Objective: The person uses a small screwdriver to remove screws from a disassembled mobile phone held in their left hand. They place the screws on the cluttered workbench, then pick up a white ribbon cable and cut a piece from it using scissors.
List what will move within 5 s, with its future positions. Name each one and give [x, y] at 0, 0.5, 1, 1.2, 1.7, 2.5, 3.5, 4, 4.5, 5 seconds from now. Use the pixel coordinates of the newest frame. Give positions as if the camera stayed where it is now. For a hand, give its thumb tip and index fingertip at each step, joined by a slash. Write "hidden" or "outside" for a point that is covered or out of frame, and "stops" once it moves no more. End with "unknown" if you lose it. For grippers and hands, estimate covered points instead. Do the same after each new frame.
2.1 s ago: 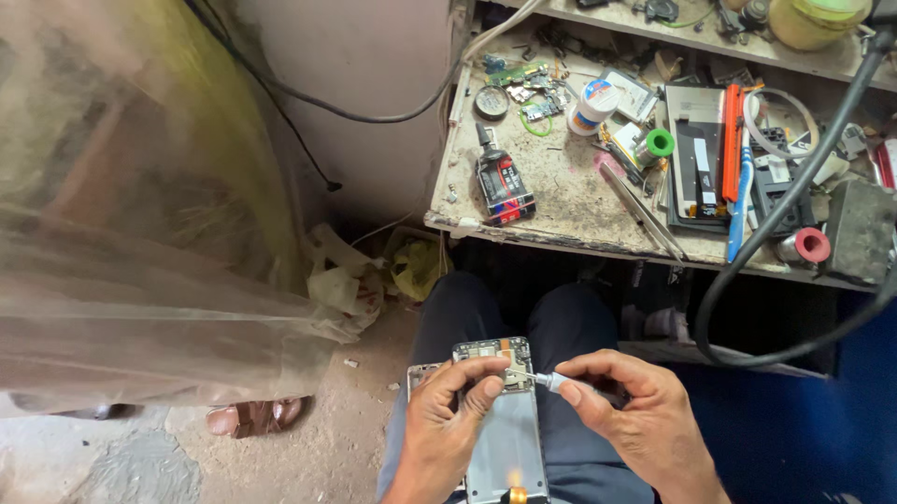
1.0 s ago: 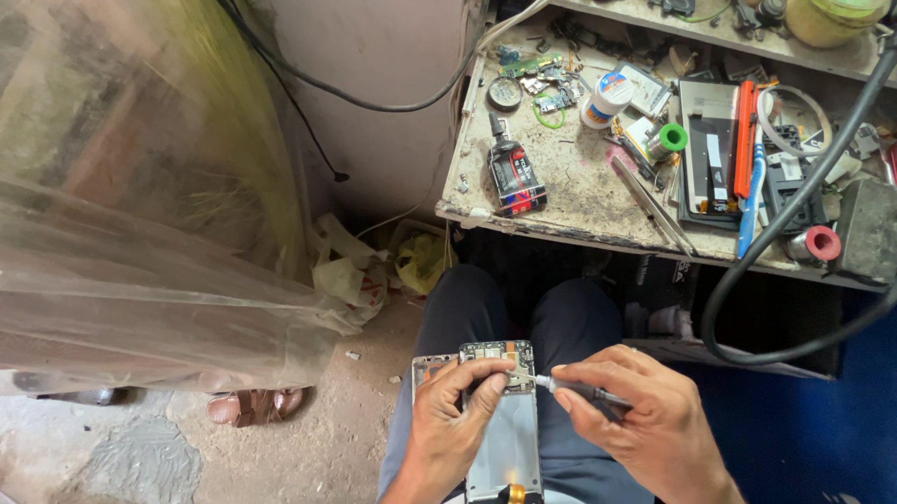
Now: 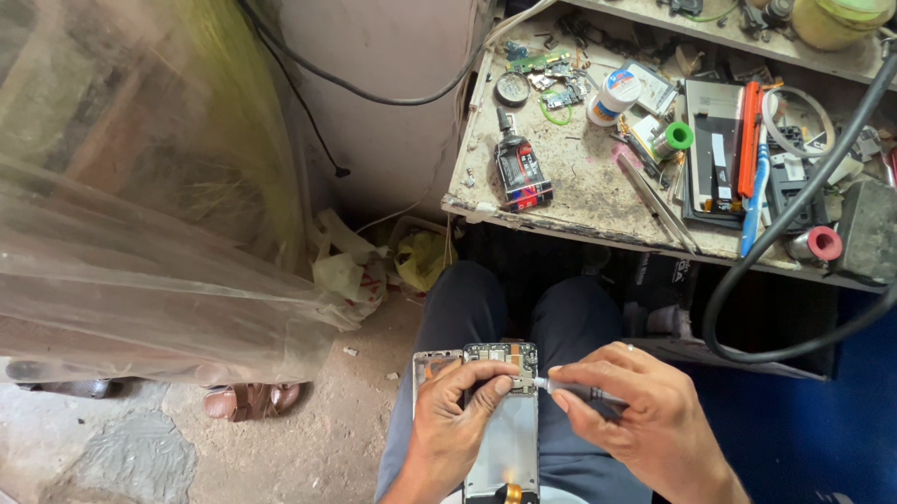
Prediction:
small precision screwdriver: [575, 391] [575, 393] [542, 393] [534, 392] [528, 395] [575, 390] [574, 395] [572, 398] [532, 399] [530, 400]
left hand: [509, 384]/[514, 373] [510, 385]/[514, 365] [508, 384]/[467, 321] [504, 388]/[468, 326] [500, 390]/[463, 325] [506, 387]/[508, 373] [508, 387]/[509, 378] [510, 386]/[512, 366] [502, 386]/[467, 323] [498, 391]/[466, 329]
right hand: [561, 397]/[561, 374] [564, 401]/[564, 375] [527, 400]/[520, 378] [517, 397]/[512, 377] [509, 403]/[503, 381] [561, 392]/[561, 368] [563, 399]/[561, 376] [561, 403]/[558, 379] [522, 404]/[515, 383] [514, 408]/[508, 383]

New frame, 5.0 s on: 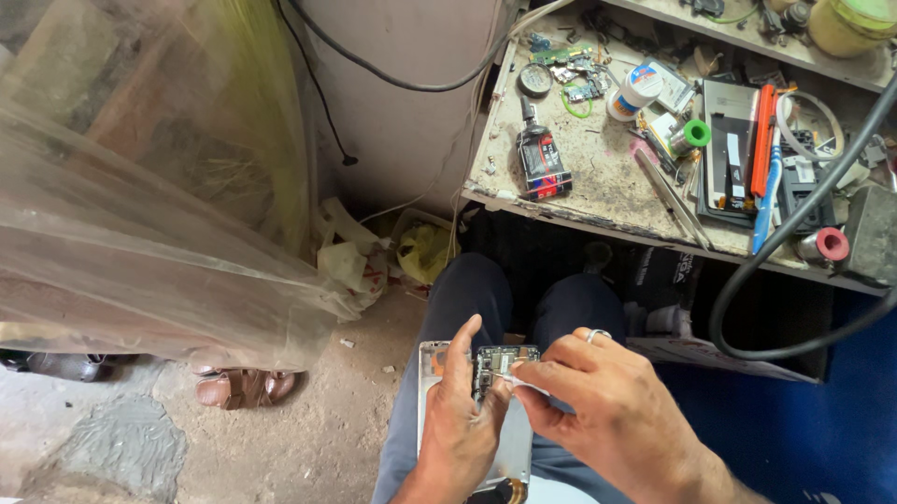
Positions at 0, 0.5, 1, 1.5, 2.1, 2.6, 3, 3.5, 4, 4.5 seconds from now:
small precision screwdriver: [540, 389] [519, 381] [514, 385] [510, 384] [509, 382] [505, 383] [505, 382] [498, 380] [499, 377] [509, 372]
left hand: [503, 383]/[472, 320] [504, 386]/[474, 316] [499, 387]/[470, 321] [495, 392]/[466, 323] [495, 394]/[465, 319] [488, 384]/[457, 317] [488, 392]/[457, 317] [488, 386]/[454, 318] stops
right hand: [522, 397]/[518, 372] [505, 395]/[517, 375] [500, 406]/[510, 365] [506, 399]/[520, 384] [500, 404]/[513, 381] [503, 407]/[511, 375] [496, 404]/[499, 367] [494, 395]/[507, 384] [494, 396]/[512, 385] [490, 381]/[512, 373]

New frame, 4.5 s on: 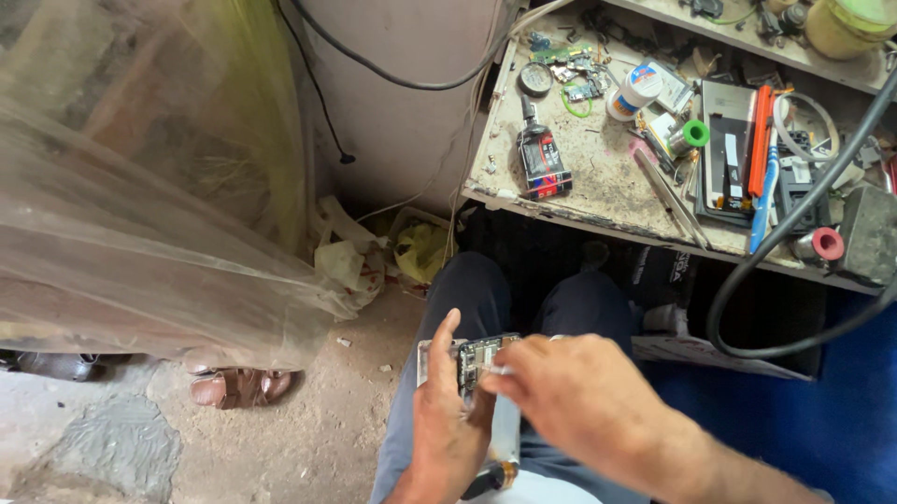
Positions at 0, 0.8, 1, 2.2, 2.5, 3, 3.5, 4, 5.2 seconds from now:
disassembled mobile phone: [498, 417] [504, 438] [501, 438] [498, 449] [499, 446] [508, 455] [500, 451] [495, 449] [491, 453]
small precision screwdriver: [509, 372] [563, 373] [557, 375] [544, 385] [544, 383] [562, 403] [552, 401] [550, 391] [546, 394]
left hand: [495, 381]/[448, 319] [497, 396]/[474, 357] [493, 397]/[471, 360] [501, 371]/[504, 376] [503, 372]/[508, 376] [498, 418]/[503, 406] [518, 394]/[515, 382] [506, 389]/[505, 373] [498, 393]/[501, 385]
right hand: [490, 382]/[511, 374] [542, 370]/[524, 371] [531, 381]/[520, 371] [512, 396]/[511, 388] [516, 392]/[512, 386] [531, 421]/[532, 416] [519, 413]/[518, 404] [524, 396]/[511, 392] [516, 393]/[504, 395]

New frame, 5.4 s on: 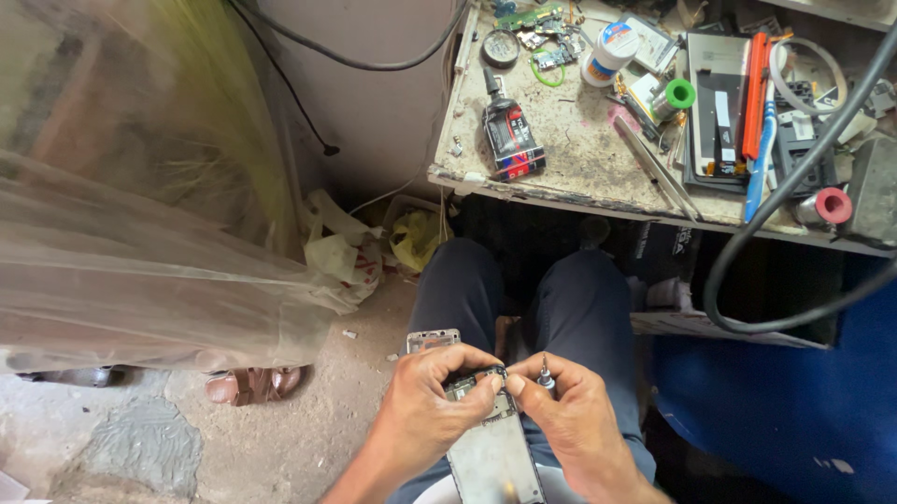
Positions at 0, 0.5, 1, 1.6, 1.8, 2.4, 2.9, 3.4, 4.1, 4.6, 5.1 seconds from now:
disassembled mobile phone: [489, 442] [482, 435] [473, 420] [472, 418] [477, 421] [479, 432] [479, 433] [482, 439] [487, 442] [481, 436] [480, 437]
small precision screwdriver: [545, 381] [552, 377] [670, 176] [647, 168] [624, 170] [551, 376] [555, 385] [557, 399] [563, 387] [557, 382] [556, 399]
left hand: [496, 382]/[495, 371] [490, 384]/[489, 380] [476, 383]/[477, 373] [476, 382]/[477, 370] [481, 376]/[481, 367] [484, 380]/[484, 368] [487, 381]/[485, 366] [488, 387]/[486, 374] [497, 392]/[491, 378] [486, 379]/[487, 371] [482, 373]/[482, 368]
right hand: [513, 380]/[504, 382] [519, 382]/[505, 371] [637, 173]/[647, 158] [619, 169]/[623, 156] [618, 173]/[624, 161] [506, 385]/[509, 380] [512, 386]/[509, 386] [509, 394]/[504, 387] [516, 394]/[514, 395] [513, 384]/[500, 371] [545, 409]/[551, 380]

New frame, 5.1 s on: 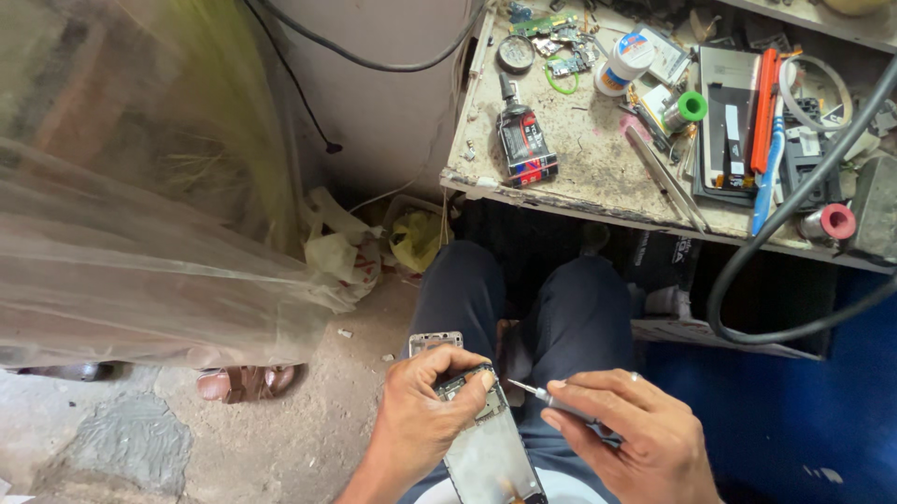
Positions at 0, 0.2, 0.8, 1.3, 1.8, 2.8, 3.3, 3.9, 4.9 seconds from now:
small precision screwdriver: [563, 407] [559, 405] [555, 408] [545, 408] [535, 405] [527, 401] [524, 402] stops
left hand: [488, 379]/[488, 374] [488, 381]/[486, 374] [488, 383]/[485, 377] [490, 386]/[481, 375] [492, 387]/[481, 373] [491, 394]/[478, 380] stops
right hand: [552, 417]/[559, 387] [543, 411]/[549, 381] [538, 415]/[543, 386] [537, 420]/[542, 387] [533, 430]/[550, 403] [536, 430]/[548, 402] [527, 434]/[549, 409] stops

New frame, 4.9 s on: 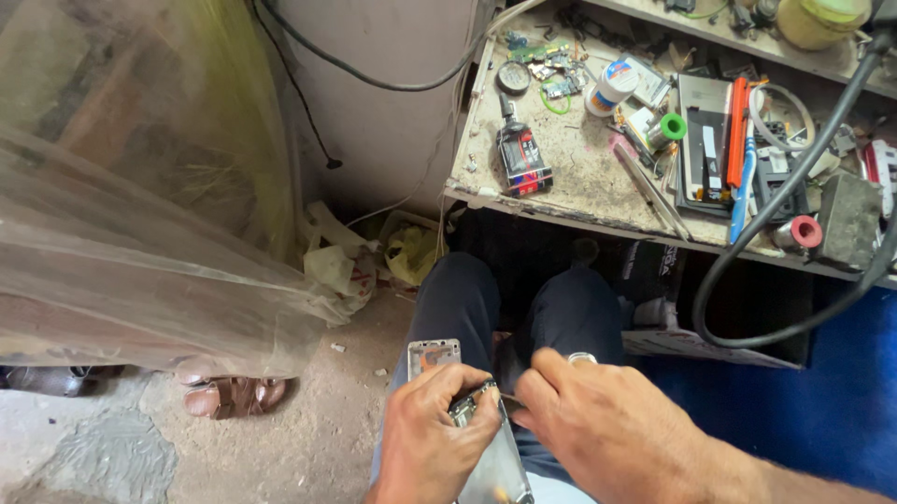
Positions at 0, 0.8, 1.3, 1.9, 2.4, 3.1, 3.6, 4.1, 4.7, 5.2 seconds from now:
disassembled mobile phone: [489, 451] [490, 447] [489, 448] [489, 444] [491, 440] [501, 418] [520, 412] [531, 404] [524, 402] [528, 413]
small precision screwdriver: [517, 402] [566, 362] [547, 373] [541, 377] [540, 375] [559, 372] [618, 361] [617, 370] [600, 404] [596, 401]
left hand: [495, 394]/[483, 382] [496, 388]/[494, 377] [481, 392]/[488, 390] [496, 397]/[493, 376] [499, 390]/[497, 372] [489, 385]/[474, 338] [507, 387]/[487, 334] [517, 360]/[497, 315] [513, 348]/[489, 303] [518, 361]/[495, 307]
right hand: [527, 427]/[546, 406] [545, 385]/[538, 366] [516, 386]/[507, 384] [512, 386]/[501, 386] [515, 382]/[506, 387] [533, 375]/[522, 376] [580, 360]/[568, 352] [590, 372]/[570, 366] [572, 422]/[549, 397] [569, 403]/[566, 418]

